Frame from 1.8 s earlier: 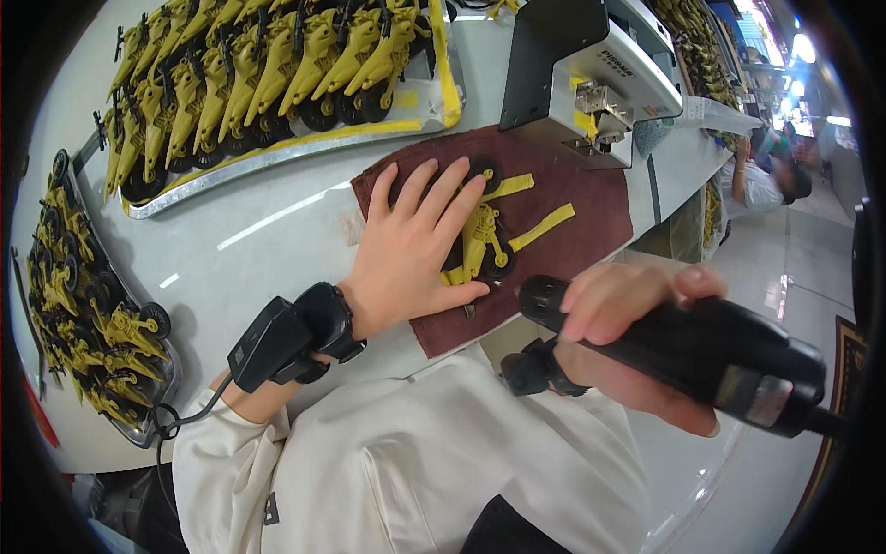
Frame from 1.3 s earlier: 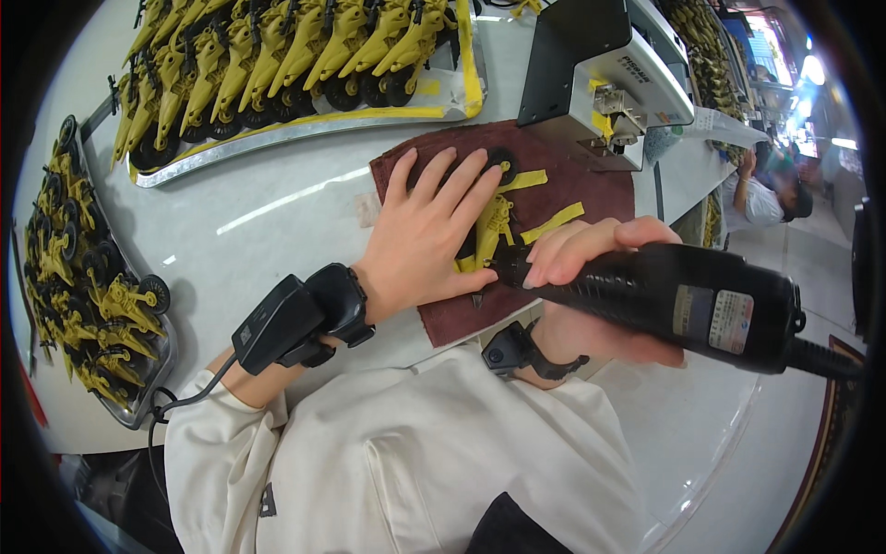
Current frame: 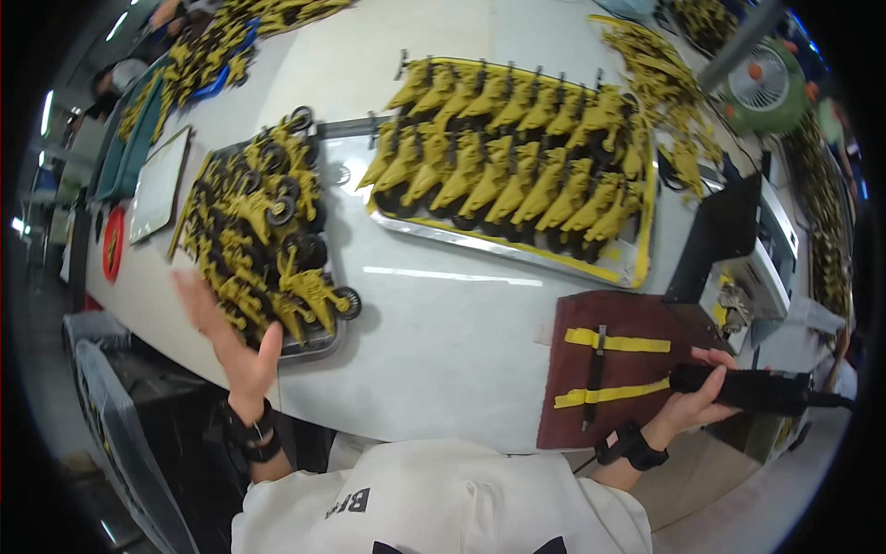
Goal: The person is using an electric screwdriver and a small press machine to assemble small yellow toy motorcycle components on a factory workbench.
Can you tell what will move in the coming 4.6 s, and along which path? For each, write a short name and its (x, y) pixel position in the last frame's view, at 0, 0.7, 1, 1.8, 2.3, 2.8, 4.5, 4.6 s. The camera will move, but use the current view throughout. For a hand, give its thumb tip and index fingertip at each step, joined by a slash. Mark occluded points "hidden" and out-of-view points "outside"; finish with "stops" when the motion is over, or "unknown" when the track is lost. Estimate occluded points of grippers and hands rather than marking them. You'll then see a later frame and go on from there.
black electric screwdriver: (741, 389) (825, 375) (803, 368) (748, 390) (764, 435) (770, 412) (754, 393) (755, 391)
yellow toy motorcycle: (613, 215) (654, 201) (618, 366) (624, 371) (628, 368) (631, 366) (642, 387) (642, 387)
left hand: (281, 330)/(196, 278) (623, 261)/(683, 207) (598, 411)/(637, 334) (592, 411)/(631, 335) (593, 408)/(630, 336) (595, 404)/(630, 322) outside outside
right hand: (723, 369)/(762, 367) (816, 339)/(829, 341) (782, 348)/(815, 350) (709, 363)/(764, 353) (752, 394)/(790, 383) (755, 377)/(805, 366) (754, 369)/(799, 349) (754, 366)/(798, 346)

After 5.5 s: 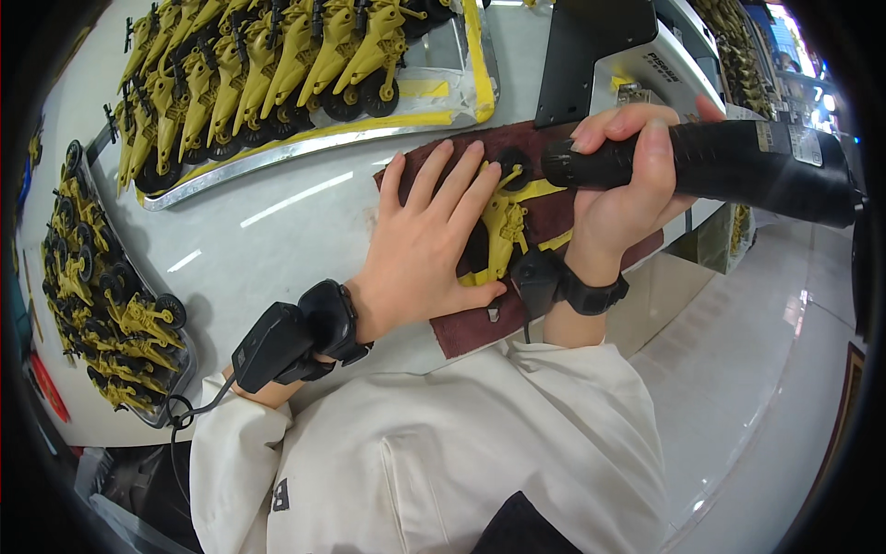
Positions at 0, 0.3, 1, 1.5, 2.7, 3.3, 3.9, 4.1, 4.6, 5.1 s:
black electric screwdriver: (699, 163) (703, 157) (764, 239) (686, 354) (682, 322) (679, 329) (664, 349) (665, 348) (696, 344) (772, 192)
left hand: (491, 283)/(495, 168) (490, 285)/(509, 183) (495, 284)/(509, 179) (488, 283)/(504, 178) (493, 283)/(506, 181) (492, 285)/(521, 207) (489, 285)/(518, 251) (494, 284)/(521, 251) (495, 283)/(528, 249) (496, 283)/(512, 186)
right hand: (650, 127)/(697, 89) (632, 128)/(669, 81) (753, 196)/(784, 171) (669, 354)/(745, 274) (645, 299)/(711, 254) (625, 319)/(655, 254) (609, 334)/(612, 299) (601, 332)/(605, 303) (695, 362)/(752, 284) (752, 149)/(792, 132)

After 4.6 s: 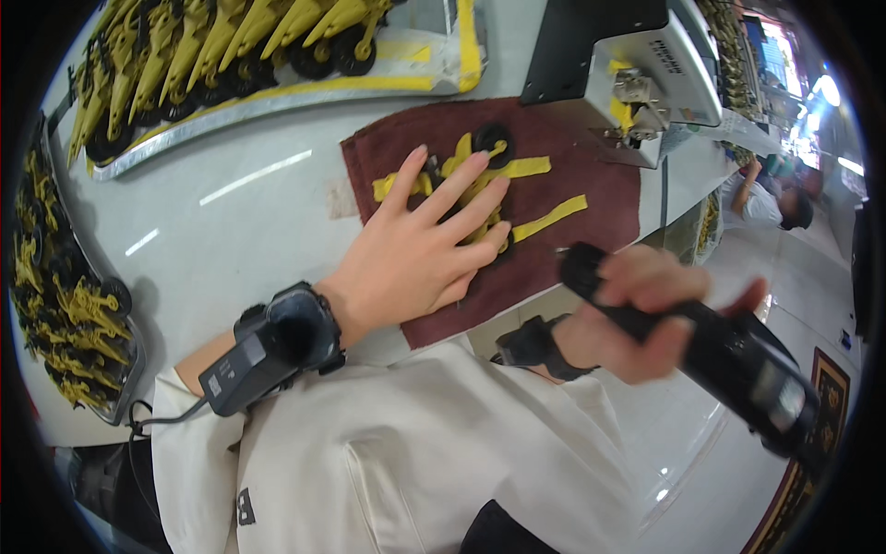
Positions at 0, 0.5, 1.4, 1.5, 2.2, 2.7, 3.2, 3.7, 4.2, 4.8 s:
black electric screwdriver: (692, 343) (769, 190) (633, 400) (633, 397) (677, 355) (694, 205) (683, 216) (689, 210) (674, 195) (683, 201)
yellow toy motorcycle: (478, 197) (475, 210) (471, 210) (473, 211) (472, 210) (112, 336) hidden hidden hidden hidden
yellow toy motorcycle: hidden hidden hidden hidden hidden hidden (101, 498) (101, 498) (142, 452) (72, 388)
left hand: (462, 269)/(500, 233) (463, 269)/(486, 161) (455, 264)/(474, 160) (458, 267)/(476, 162) (463, 264)/(472, 168) (182, 377)/(60, 310) unknown
right hand: (691, 363)/(753, 282) (755, 143)/(792, 134) (554, 400)/(580, 337) (545, 389)/(579, 336) (663, 355)/(725, 277) (698, 175)/(727, 159) (667, 183)/(701, 168) (669, 173)/(694, 158) (667, 161)/(693, 147) (665, 167)/(691, 150)

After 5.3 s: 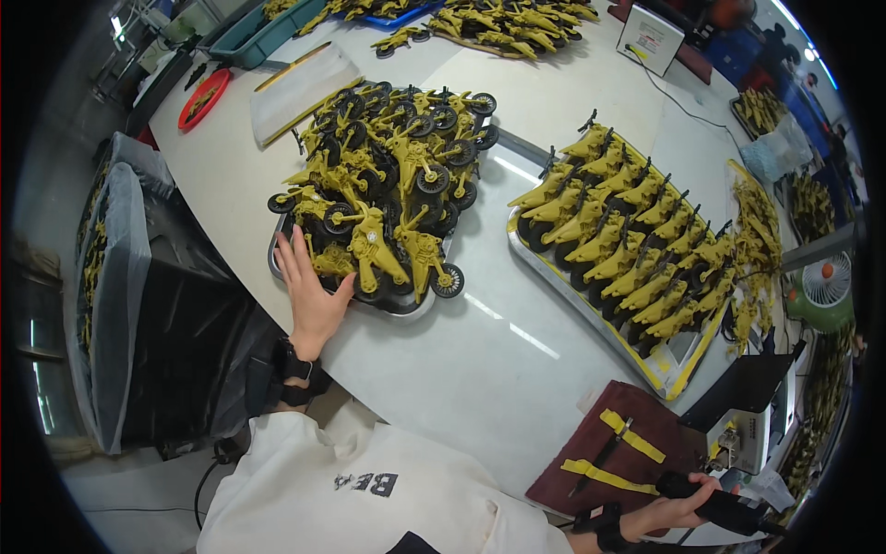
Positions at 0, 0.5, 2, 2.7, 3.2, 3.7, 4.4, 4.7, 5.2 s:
black electric screwdriver: (712, 503) (709, 506) (706, 515) (745, 540) (717, 546) (705, 518) (704, 510) (704, 518) (766, 502)
yellow toy motorcycle: (673, 324) (673, 324) (672, 327) (623, 457) stops
left hand: (352, 272)/(294, 226) (298, 227)/(271, 194) (648, 319)/(698, 313) (591, 481)/(642, 435) stops

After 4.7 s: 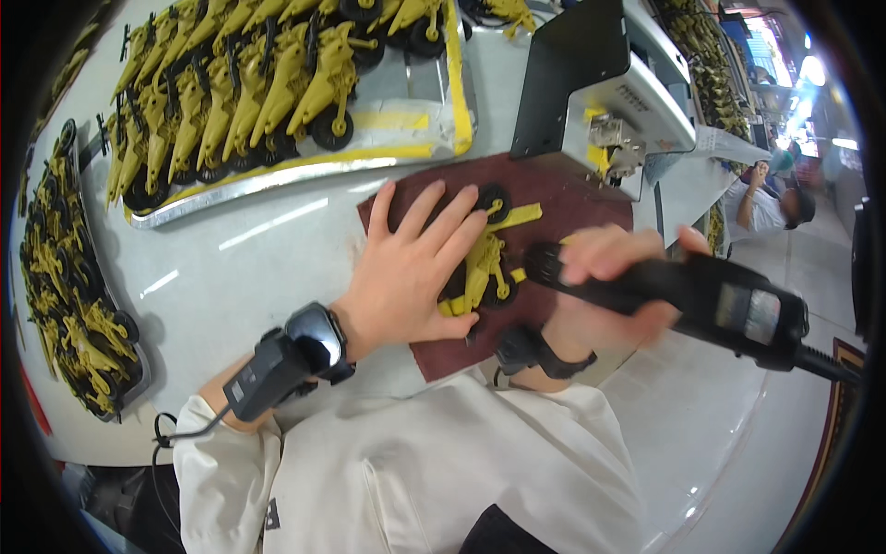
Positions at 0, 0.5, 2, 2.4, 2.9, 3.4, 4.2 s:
black electric screwdriver: (671, 295) (758, 206) (765, 206) (709, 277) (680, 214) (703, 244) (656, 375)
right hand: (692, 337)/(704, 221) (770, 191)/(764, 154) (786, 186)/(781, 155) (735, 304)/(729, 186) (676, 207)/(669, 138) (699, 237)/(708, 169) (651, 424)/(693, 285)

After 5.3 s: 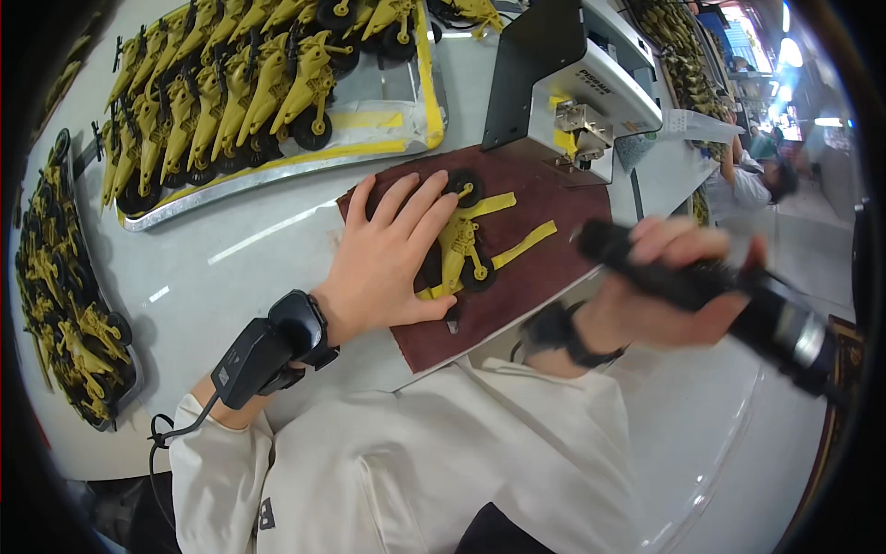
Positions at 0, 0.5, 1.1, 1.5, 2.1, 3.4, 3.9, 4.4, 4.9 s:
black electric screwdriver: (713, 294) (709, 226) (634, 309) (633, 319) (653, 231) (726, 154) (688, 252) (664, 284) (672, 315)
yellow toy motorcycle: (458, 242) (457, 243) (459, 245) (449, 245) (37, 348) hidden hidden hidden hidden
yellow toy motorcycle: (307, 83) (307, 83) (307, 83) (307, 83) (307, 83) (443, 250) (456, 242) stops
right hand: (743, 331)/(760, 231) (718, 216)/(714, 155) (610, 324)/(636, 235) (621, 340)/(633, 248) (703, 228)/(697, 185) (711, 120)/(727, 104) (725, 255)/(722, 194) (676, 276)/(676, 235) (713, 349)/(715, 255)

